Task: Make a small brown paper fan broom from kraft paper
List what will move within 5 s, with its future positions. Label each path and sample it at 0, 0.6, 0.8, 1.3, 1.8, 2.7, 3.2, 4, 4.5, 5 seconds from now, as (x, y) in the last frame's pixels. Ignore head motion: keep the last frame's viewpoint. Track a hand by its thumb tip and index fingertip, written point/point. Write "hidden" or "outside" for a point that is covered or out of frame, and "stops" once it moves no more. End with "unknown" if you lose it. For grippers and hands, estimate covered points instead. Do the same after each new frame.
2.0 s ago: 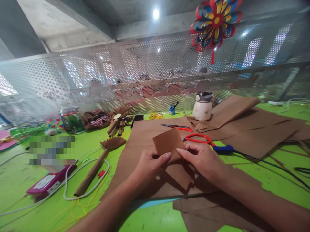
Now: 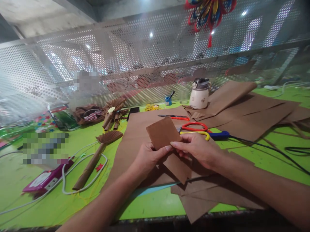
brown kraft paper square (pleated piece): (164, 134) (168, 131) (167, 130) (167, 133) (171, 132) (162, 139) (161, 141) (164, 141) (167, 140) (140, 124)
brown kraft paper strip: (178, 166) (175, 166) (173, 164) (178, 166) (175, 171) (281, 196) (215, 185) (205, 187) stops
left hand: (172, 148)/(173, 147) (170, 148)/(174, 149) (169, 146)/(172, 148) (173, 148)/(173, 151) (173, 150)/(173, 150) (154, 150)/(159, 139) (157, 157)/(161, 139) (159, 141)/(153, 124) (158, 137)/(157, 145) (132, 129)/(133, 127)
right hand: (171, 144)/(175, 148) (175, 141)/(180, 146) (178, 139)/(183, 149) (172, 149)/(175, 148) (179, 147)/(182, 151) (268, 179)/(256, 156) (226, 165)/(214, 148) (167, 140)/(165, 137) (174, 129)/(173, 138) (175, 135)/(171, 132)

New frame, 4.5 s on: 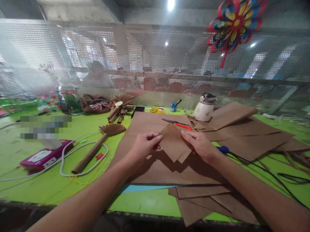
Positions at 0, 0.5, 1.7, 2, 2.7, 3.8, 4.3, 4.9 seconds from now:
brown kraft paper square (pleated piece): (173, 142) (149, 122) (154, 148) (153, 145) (153, 142) (165, 164) (165, 146) (173, 151)
brown kraft paper square (plain piece): (183, 150) (179, 146) (180, 150) (179, 159) (190, 134) (193, 139) (186, 145) (192, 136)
left hand: (166, 138)/(162, 145) (140, 125)/(142, 124) (155, 135)/(153, 128) (151, 138)/(151, 129) (153, 131)/(147, 131) (167, 152)/(167, 150) (160, 131)/(158, 134) (169, 140)/(171, 139)
right hand: (181, 133)/(178, 142) (181, 138)/(177, 136) (183, 146)/(179, 141) (183, 157)/(177, 152) (190, 143)/(183, 133) (183, 142)/(185, 146) (172, 153)/(175, 152) (180, 142)/(188, 148)

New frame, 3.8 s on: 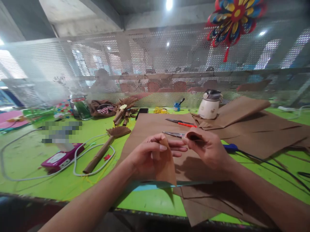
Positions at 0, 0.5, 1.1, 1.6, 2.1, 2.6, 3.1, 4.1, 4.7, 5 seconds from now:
brown kraft paper square (pleated piece): (166, 162) (167, 145) (175, 150) (179, 155) (179, 160) (181, 164) (180, 163) (184, 164) (184, 162) (187, 164)
brown kraft paper square (plain piece): (195, 137) (187, 143) (194, 134) (198, 131) (199, 134) (197, 137) (191, 139) (193, 134) (194, 135) (194, 137)
left hand: (167, 151)/(167, 149) (161, 130)/(160, 133) (170, 139)/(172, 137) (173, 144)/(179, 138) (172, 140)/(174, 144) (179, 149)/(179, 156) (178, 148)/(177, 158) (177, 150)/(172, 159) (176, 153)/(171, 159) (180, 155)/(177, 164)
right hand: (185, 140)/(187, 144) (173, 151)/(176, 150) (181, 141)/(191, 146) (185, 142)/(184, 139) (186, 145)/(185, 144) (185, 147)/(182, 147) (179, 149)/(182, 148) (182, 142)/(188, 145) (183, 145)/(188, 147) (183, 147)/(186, 150)

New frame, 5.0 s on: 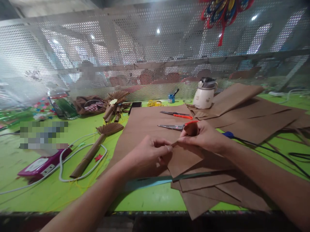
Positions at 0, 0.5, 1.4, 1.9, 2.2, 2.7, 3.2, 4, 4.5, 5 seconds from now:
brown kraft paper square (pleated piece): (185, 159) (184, 161) (179, 159) (181, 150) (178, 146) (182, 168) (179, 168) (175, 162) (173, 163) (171, 166)
brown kraft paper square (plain piece): (191, 129) (191, 128) (191, 128) (195, 121) (200, 116) (197, 136) (185, 139) (183, 148) (182, 156) (183, 169)
left hand: (176, 149)/(174, 159) (173, 147)/(168, 159) (171, 147)/(167, 156) (169, 144)/(171, 148) (166, 141)/(168, 143) (182, 166)/(185, 164) (174, 147)/(171, 154) (162, 152)/(163, 155) (164, 154)/(163, 157) (166, 157)/(164, 160)
right hand: (179, 141)/(182, 143) (178, 141)/(183, 144) (178, 139)/(185, 142) (182, 133)/(187, 133) (188, 123)/(186, 128) (186, 157)/(185, 156) (178, 153)/(182, 154) (178, 149)/(185, 153) (186, 154)/(187, 157) (186, 159)/(186, 161)

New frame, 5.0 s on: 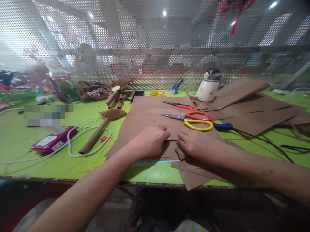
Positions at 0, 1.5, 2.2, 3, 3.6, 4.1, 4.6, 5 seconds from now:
brown kraft paper square (pleated piece): (170, 150) (177, 148) (177, 146) (177, 141) (179, 145) (173, 150) (170, 147) (172, 147)
brown kraft paper square (plain piece): (181, 153) (190, 125) (191, 126) (200, 115) (191, 124) (180, 133) stops
left hand: (166, 141)/(164, 144) (174, 138)/(169, 145) (170, 137)/(167, 143) (168, 134)/(166, 136) (170, 128)/(172, 130) (170, 138)/(168, 142) (165, 139)/(165, 141) (166, 139)/(168, 140)
right hand: (185, 144)/(184, 147) (181, 136)/(189, 140) (183, 135)/(189, 140) (186, 124)/(182, 125) (181, 136)/(180, 137) (174, 140)/(177, 142) (172, 140)/(174, 141) (172, 138)/(178, 141)

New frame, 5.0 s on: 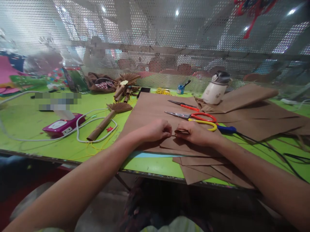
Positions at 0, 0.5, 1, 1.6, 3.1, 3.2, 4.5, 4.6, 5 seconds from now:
brown kraft paper square (pleated piece): (174, 143) (175, 143) (175, 142) (174, 141) (183, 139) (184, 138) (178, 142) (176, 143) (175, 141)
brown kraft paper square (plain piece): (182, 132) (183, 135) (188, 139) (185, 144) (202, 121) (203, 120) (189, 130) (185, 131) (185, 131)
left hand: (170, 135)/(171, 136) (168, 135)/(169, 138) (161, 139)/(166, 139) (172, 128)/(166, 138) (175, 133)/(169, 138) (174, 133)/(169, 138) (180, 131)/(177, 138) (177, 133)/(175, 138) (171, 133)/(171, 136)
right hand: (175, 134)/(181, 138) (181, 135)/(183, 139) (188, 139)/(187, 141) (185, 137)/(187, 140) (190, 128)/(194, 132) (190, 129)/(196, 133) (181, 134)/(186, 139) (178, 134)/(185, 139) (179, 133)/(184, 136)

